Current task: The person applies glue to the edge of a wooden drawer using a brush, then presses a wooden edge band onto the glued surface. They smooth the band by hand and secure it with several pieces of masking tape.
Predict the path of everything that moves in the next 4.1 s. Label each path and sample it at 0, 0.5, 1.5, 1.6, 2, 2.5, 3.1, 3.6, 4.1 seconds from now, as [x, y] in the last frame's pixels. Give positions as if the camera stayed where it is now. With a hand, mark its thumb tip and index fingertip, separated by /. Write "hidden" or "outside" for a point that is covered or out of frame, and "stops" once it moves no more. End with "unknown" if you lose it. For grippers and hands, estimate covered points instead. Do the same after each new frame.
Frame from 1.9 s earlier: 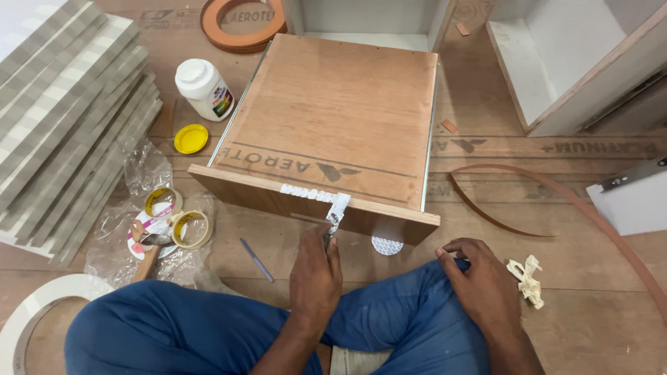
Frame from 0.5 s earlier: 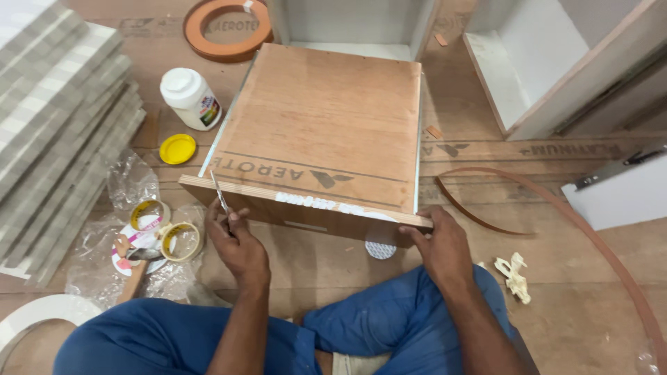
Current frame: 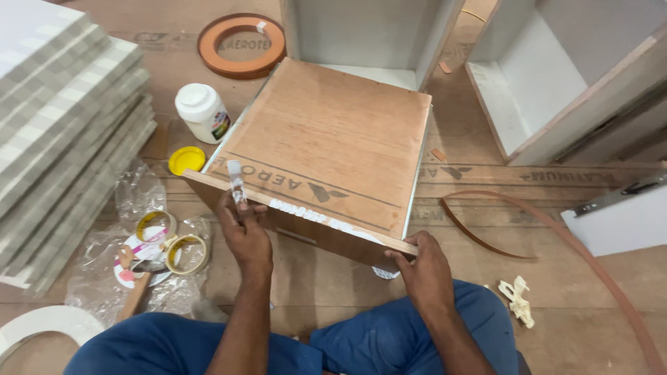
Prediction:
glue spreader strip: [238, 187] [266, 217] [277, 228] [262, 218] [267, 212] [258, 214] [298, 234] [304, 226] [326, 250]
left hand: [243, 202]/[235, 188] [265, 229]/[261, 219] [275, 244]/[267, 229] [262, 231]/[256, 221] [270, 225]/[262, 212] [258, 227]/[253, 219] [298, 252]/[290, 237] [309, 237]/[302, 226] [319, 272]/[316, 253]
right hand: [390, 252]/[409, 245] [412, 243]/[420, 231] [415, 241]/[420, 232] [415, 242]/[420, 232] [416, 242]/[420, 233] [416, 243]/[419, 234] [418, 242]/[421, 234] stops

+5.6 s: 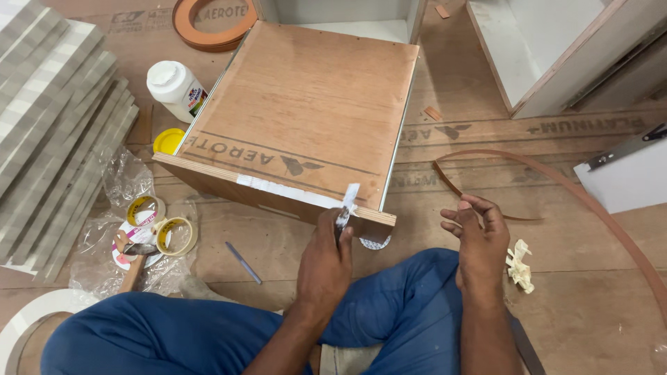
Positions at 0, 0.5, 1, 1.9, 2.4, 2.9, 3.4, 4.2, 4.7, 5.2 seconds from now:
glue spreader strip: [345, 211] [331, 217] [382, 247] [354, 213] [399, 227] [335, 236] [327, 229] [300, 209] [253, 204] [267, 212]
left hand: [348, 229]/[338, 211] [330, 234]/[322, 218] [379, 270]/[374, 248] [353, 228]/[346, 208] [396, 241]/[388, 223] [324, 258]/[320, 233] [321, 246]/[320, 227] [295, 226]/[293, 210] [255, 224]/[247, 207] [264, 230]/[261, 213]

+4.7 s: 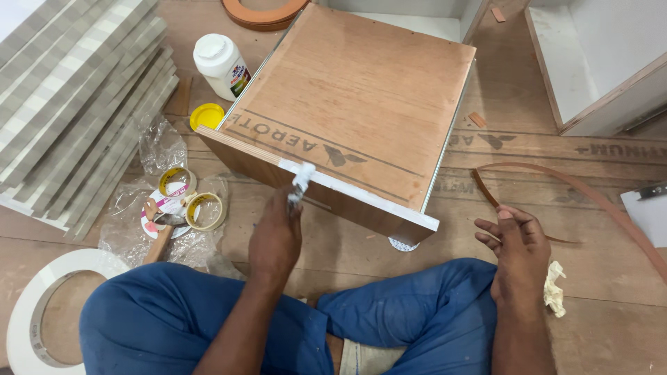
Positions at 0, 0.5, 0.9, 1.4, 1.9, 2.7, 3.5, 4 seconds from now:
glue spreader strip: [298, 187] [312, 198] [293, 189] [325, 187] [302, 187] [385, 220] [416, 225] [423, 237]
left hand: [298, 208]/[291, 190] [307, 215]/[304, 198] [288, 207]/[286, 189] [324, 202]/[316, 191] [302, 209]/[294, 189] [374, 238]/[373, 219] [413, 251]/[407, 226] [416, 263]/[409, 237]

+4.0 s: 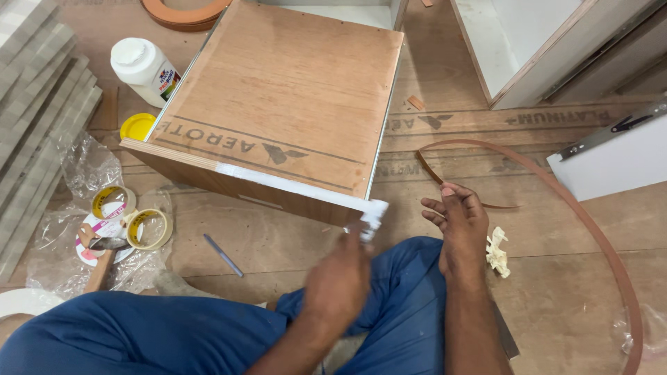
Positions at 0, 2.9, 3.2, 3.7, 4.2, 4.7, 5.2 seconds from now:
glue spreader strip: [369, 225] [86, 65] [217, 126] [392, 247] [377, 228] [369, 241] [383, 236]
left hand: [365, 251]/[357, 227] [82, 72]/[81, 72] [202, 155]/[207, 147] [376, 266]/[377, 262] [321, 270]/[317, 256] [324, 274]/[320, 263] [324, 275]/[321, 265]
right hand: [448, 190]/[444, 186] [475, 260]/[495, 252] [462, 282]/[480, 270] [385, 265]/[376, 253] [372, 231]/[375, 227] [361, 247]/[364, 239] [383, 241]/[373, 239]

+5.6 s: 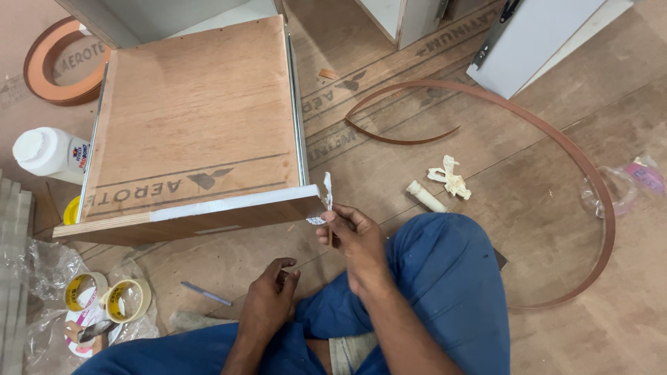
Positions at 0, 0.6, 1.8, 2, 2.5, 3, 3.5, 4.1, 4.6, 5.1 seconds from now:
glue spreader strip: [329, 205] [332, 216] [327, 220] [332, 220] [328, 223] [335, 212] [319, 222] [329, 226] [324, 225] [335, 223]
left hand: [296, 273]/[292, 264] [297, 274]/[293, 264] [296, 275]/[292, 265] [296, 276]/[292, 266] [295, 278]/[292, 268] [299, 277]/[294, 266] [301, 279]/[297, 267] [309, 261]/[312, 252] [312, 268]/[309, 252] [313, 270]/[310, 252]
right hand: [327, 215]/[324, 210] [329, 226]/[324, 223] [323, 231]/[324, 222] [325, 225]/[325, 221] [326, 226]/[323, 225] [331, 217]/[326, 215] [313, 230]/[315, 226] [335, 223]/[326, 223] [327, 226]/[319, 229] [340, 230]/[329, 226]

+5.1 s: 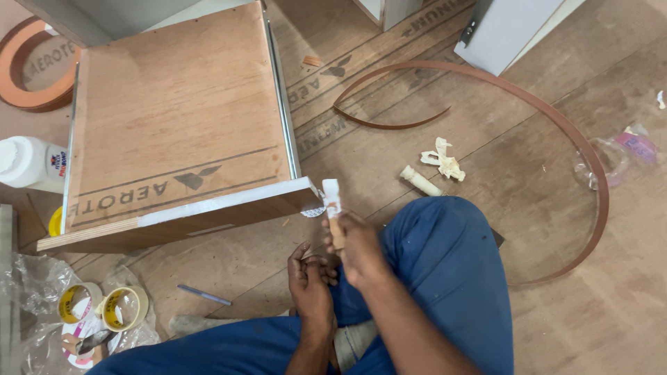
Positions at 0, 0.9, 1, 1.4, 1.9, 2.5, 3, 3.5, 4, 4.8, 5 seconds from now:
glue spreader strip: [333, 213] [325, 197] [327, 204] [321, 215] [323, 207] [274, 217] [257, 228] [289, 198] [258, 200] [311, 196] [318, 197]
left hand: [315, 261]/[311, 243] [304, 269]/[296, 252] [303, 270]/[296, 252] [303, 269]/[296, 253] [303, 268]/[295, 253] [263, 274]/[268, 260] [260, 260]/[252, 245] [277, 213]/[272, 211] [271, 221]/[254, 200] [319, 226]/[308, 202] [321, 222]/[309, 198]
right hand: [340, 218]/[328, 215] [324, 216]/[317, 201] [318, 220]/[313, 204] [318, 241]/[323, 214] [321, 222]/[313, 213] [284, 234]/[268, 227] [271, 247]/[257, 231] [372, 213]/[362, 201] [363, 218]/[350, 209] stops

